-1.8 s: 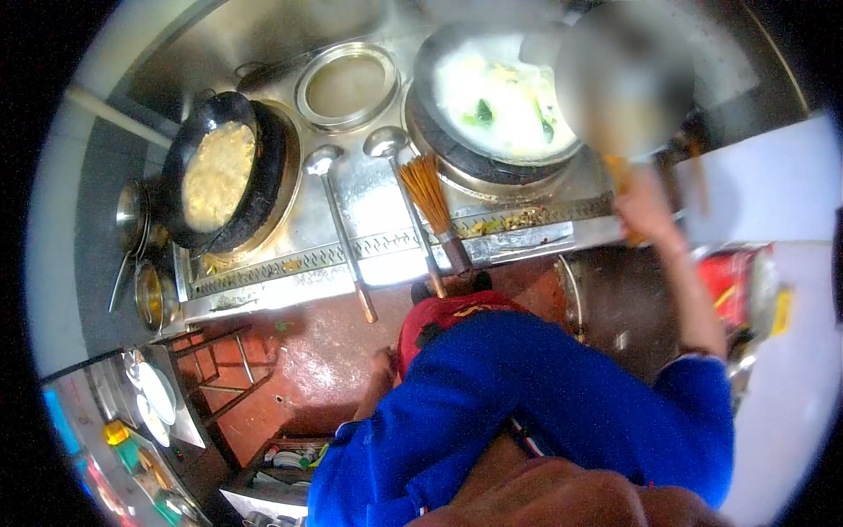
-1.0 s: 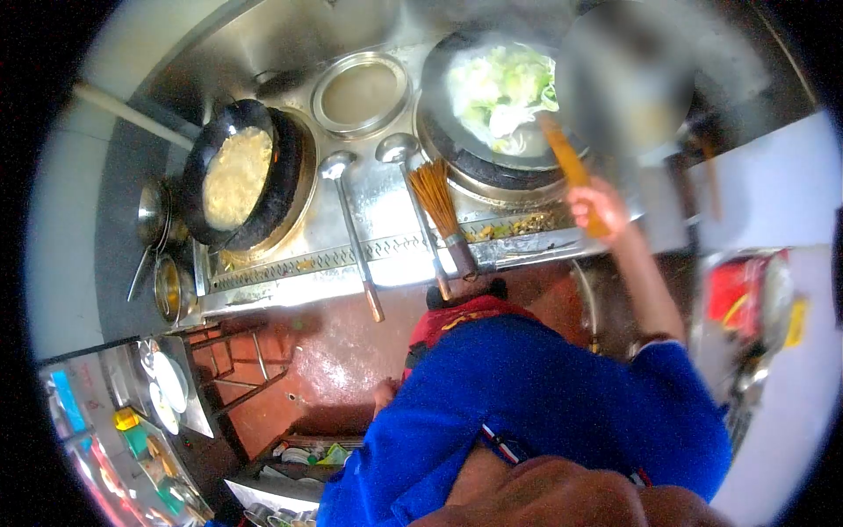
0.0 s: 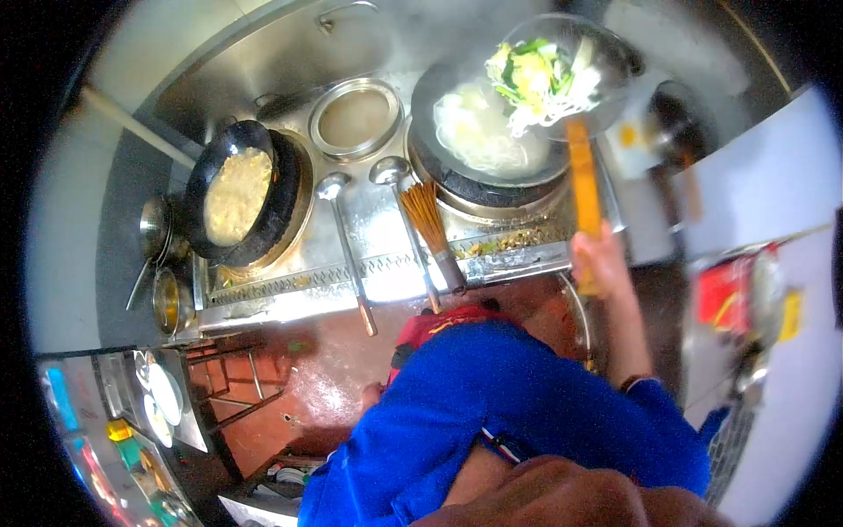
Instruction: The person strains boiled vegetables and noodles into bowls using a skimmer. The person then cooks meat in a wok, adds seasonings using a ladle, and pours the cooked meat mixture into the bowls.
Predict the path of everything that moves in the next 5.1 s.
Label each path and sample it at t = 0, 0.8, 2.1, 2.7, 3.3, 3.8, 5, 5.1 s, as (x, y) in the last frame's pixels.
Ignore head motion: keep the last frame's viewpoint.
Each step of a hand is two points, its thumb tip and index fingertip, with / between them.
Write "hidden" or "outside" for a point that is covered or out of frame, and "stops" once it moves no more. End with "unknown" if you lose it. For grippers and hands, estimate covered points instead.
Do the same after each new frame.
wire mesh skimmer with wooden handle: (577, 129) (526, 147) (392, 371) (184, 453) (148, 432) (140, 421) (483, 189) (542, 146)
left hand: (384, 381)/(383, 381) (379, 377)/(384, 381) (365, 470)/(369, 474) (329, 477)/(332, 480) (360, 482)/(365, 480) (335, 481)/(339, 480) (376, 430)/(375, 431) (369, 420)/(369, 422)
right hand: (576, 235)/(581, 231) (560, 237)/(563, 235) (476, 438)/(477, 428) (203, 460)/(204, 454) (155, 428)/(156, 425) (165, 421)/(160, 416) (499, 287)/(509, 275) (554, 241)/(562, 223)

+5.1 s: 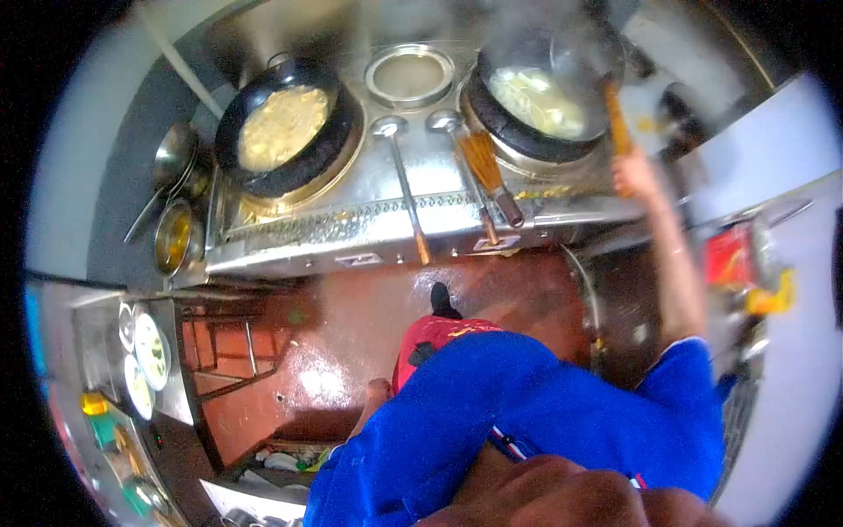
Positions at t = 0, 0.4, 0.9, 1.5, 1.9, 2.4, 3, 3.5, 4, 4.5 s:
wire mesh skimmer with wooden handle: (610, 90) (584, 106) (560, 93) (568, 95) (547, 97) (600, 100) (560, 102) (558, 107) (588, 90) (561, 106)
left hand: (389, 388)/(387, 390) (384, 350)/(383, 349) (384, 340)/(384, 343) (396, 348)/(393, 350) (393, 344)/(394, 347) (394, 345)/(392, 347) (395, 363)/(392, 367) (402, 354)/(402, 360) (406, 369)/(407, 372) (405, 368)/(406, 375)
right hand: (618, 160)/(622, 150) (612, 135)/(613, 138) (575, 121)/(576, 123) (578, 136)/(579, 134) (582, 145)/(582, 146) (632, 146)/(633, 144) (585, 150)/(588, 149) (603, 157)/(601, 157) (603, 150)/(606, 146) (596, 161)/(596, 158)

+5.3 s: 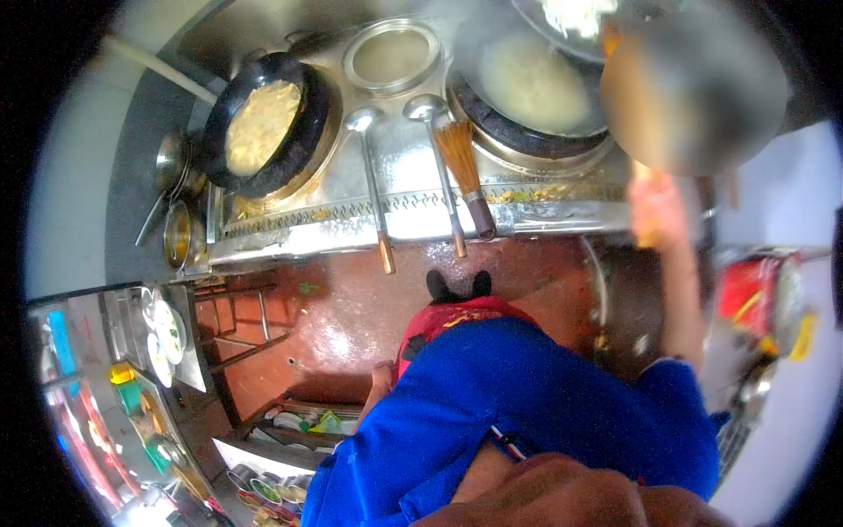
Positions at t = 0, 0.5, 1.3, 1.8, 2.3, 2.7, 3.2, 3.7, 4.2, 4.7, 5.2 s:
wire mesh skimmer with wooden handle: (611, 42) (606, 102) (225, 330) (153, 373) (143, 369) (141, 354) (140, 353) (127, 374) (138, 383) (139, 381) (144, 366)
left hand: (393, 367)/(396, 368) (376, 372)/(379, 377) (329, 424)/(328, 428) (334, 443)/(336, 446) (313, 435)/(317, 436) (274, 433)/(273, 432) (276, 435)/(275, 435) (280, 436)/(278, 436) (290, 439)/(289, 437) (294, 433)/(297, 431) (301, 428)/(305, 429)
right hand: (637, 184)/(641, 175) (617, 245)/(621, 239) (306, 401)/(306, 386) (179, 378)/(178, 372) (160, 375)/(158, 369) (167, 374)/(165, 370) (166, 376)/(165, 370) (148, 390)/(147, 385) (159, 383)/(156, 378) (163, 380)/(159, 376) (179, 396)/(179, 388)

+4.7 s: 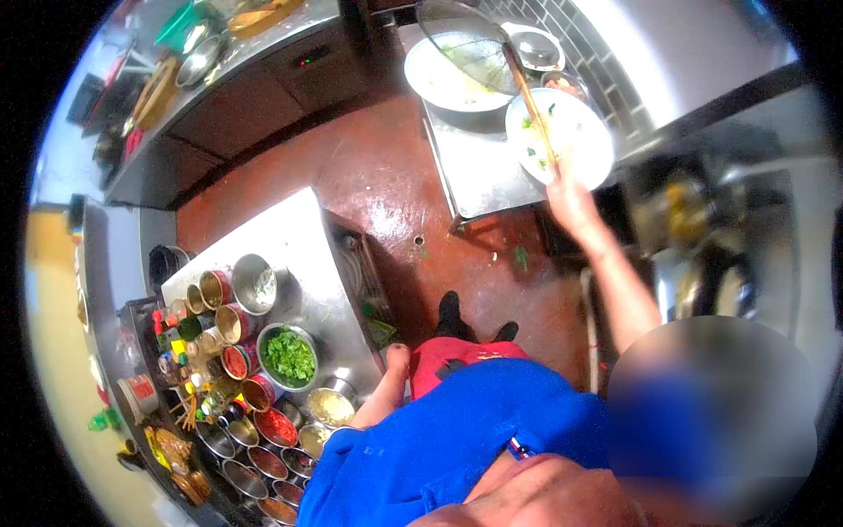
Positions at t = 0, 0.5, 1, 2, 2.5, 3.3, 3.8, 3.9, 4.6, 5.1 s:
wire mesh skimmer with wooden handle: (511, 59) (659, 215) (724, 448) (709, 469) (711, 483) (718, 462) (707, 487) (706, 482) (710, 479) (719, 459)
left hand: (403, 347)/(406, 347) (415, 355)/(413, 357) (487, 370)/(482, 364) (577, 381)/(580, 380) (581, 401)/(582, 400) (589, 412)/(587, 408) (588, 408)/(589, 405) (594, 411)/(591, 410) (595, 403)/(595, 403) (576, 402)/(575, 397)
right hand: (557, 177)/(560, 163) (629, 340)/(634, 331) (671, 484)/(674, 480) (687, 499)/(691, 495) (687, 504)/(691, 502) (695, 487)/(693, 485) (689, 509)/(689, 508) (692, 501)/(690, 502) (690, 486)/(689, 488) (696, 478)/(696, 477)

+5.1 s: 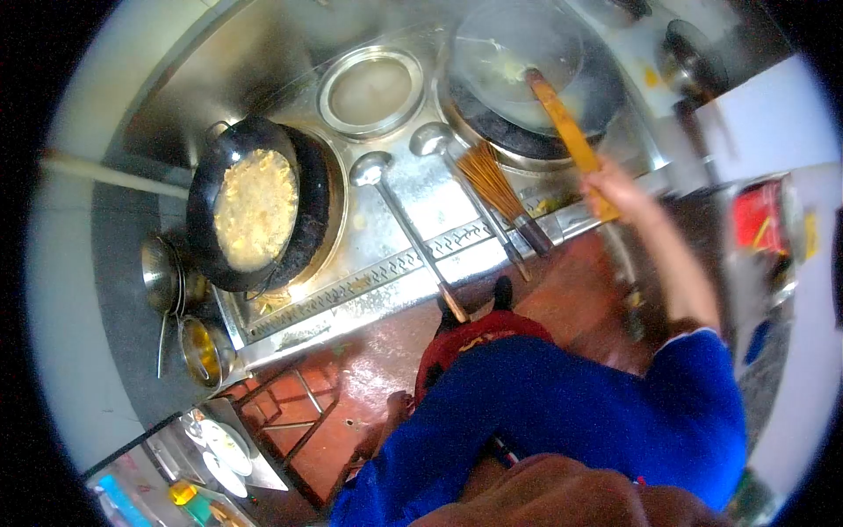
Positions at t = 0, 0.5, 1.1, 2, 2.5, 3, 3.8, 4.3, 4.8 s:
wire mesh skimmer with wooden handle: (540, 87) (586, 83) (547, 98) (569, 83) (564, 105) (578, 80) (602, 76) (567, 79) (625, 58)
right hand: (581, 177)/(584, 167) (626, 168)/(628, 164) (578, 178)/(581, 174) (599, 167)/(601, 157) (625, 190)/(623, 181) (621, 163)/(619, 153) (637, 156)/(637, 148) (659, 176)/(652, 154) (666, 133)/(667, 120)

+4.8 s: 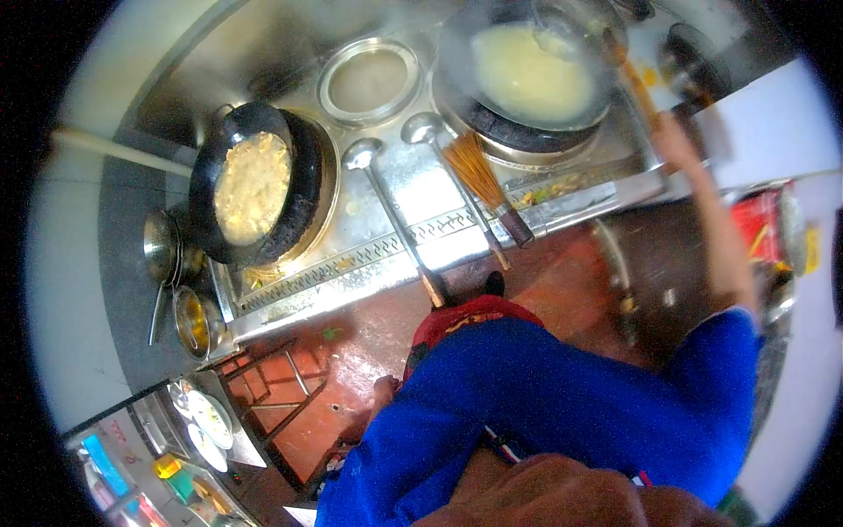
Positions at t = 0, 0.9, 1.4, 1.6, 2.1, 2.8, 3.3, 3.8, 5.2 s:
wire mesh skimmer with wooden handle: (615, 53) (505, 93) (510, 170) (451, 218) (284, 393) (215, 455) (236, 313) (399, 230) hidden
left hand: (398, 379)/(397, 384) (390, 375)/(390, 381) (380, 376)/(378, 377) (388, 388)/(385, 391) (400, 459)/(399, 458) (384, 475)/(387, 476) (348, 451)/(350, 453) (339, 416)/(340, 415) (354, 422)/(356, 419)
right hand: (655, 129)/(657, 116) (585, 196)/(588, 187) (532, 285)/(539, 263) (520, 326)/(524, 309) (392, 449)/(386, 435) (251, 448)/(243, 444) (322, 396)/(327, 387) (447, 319)/(456, 311) (408, 282)/(412, 257)

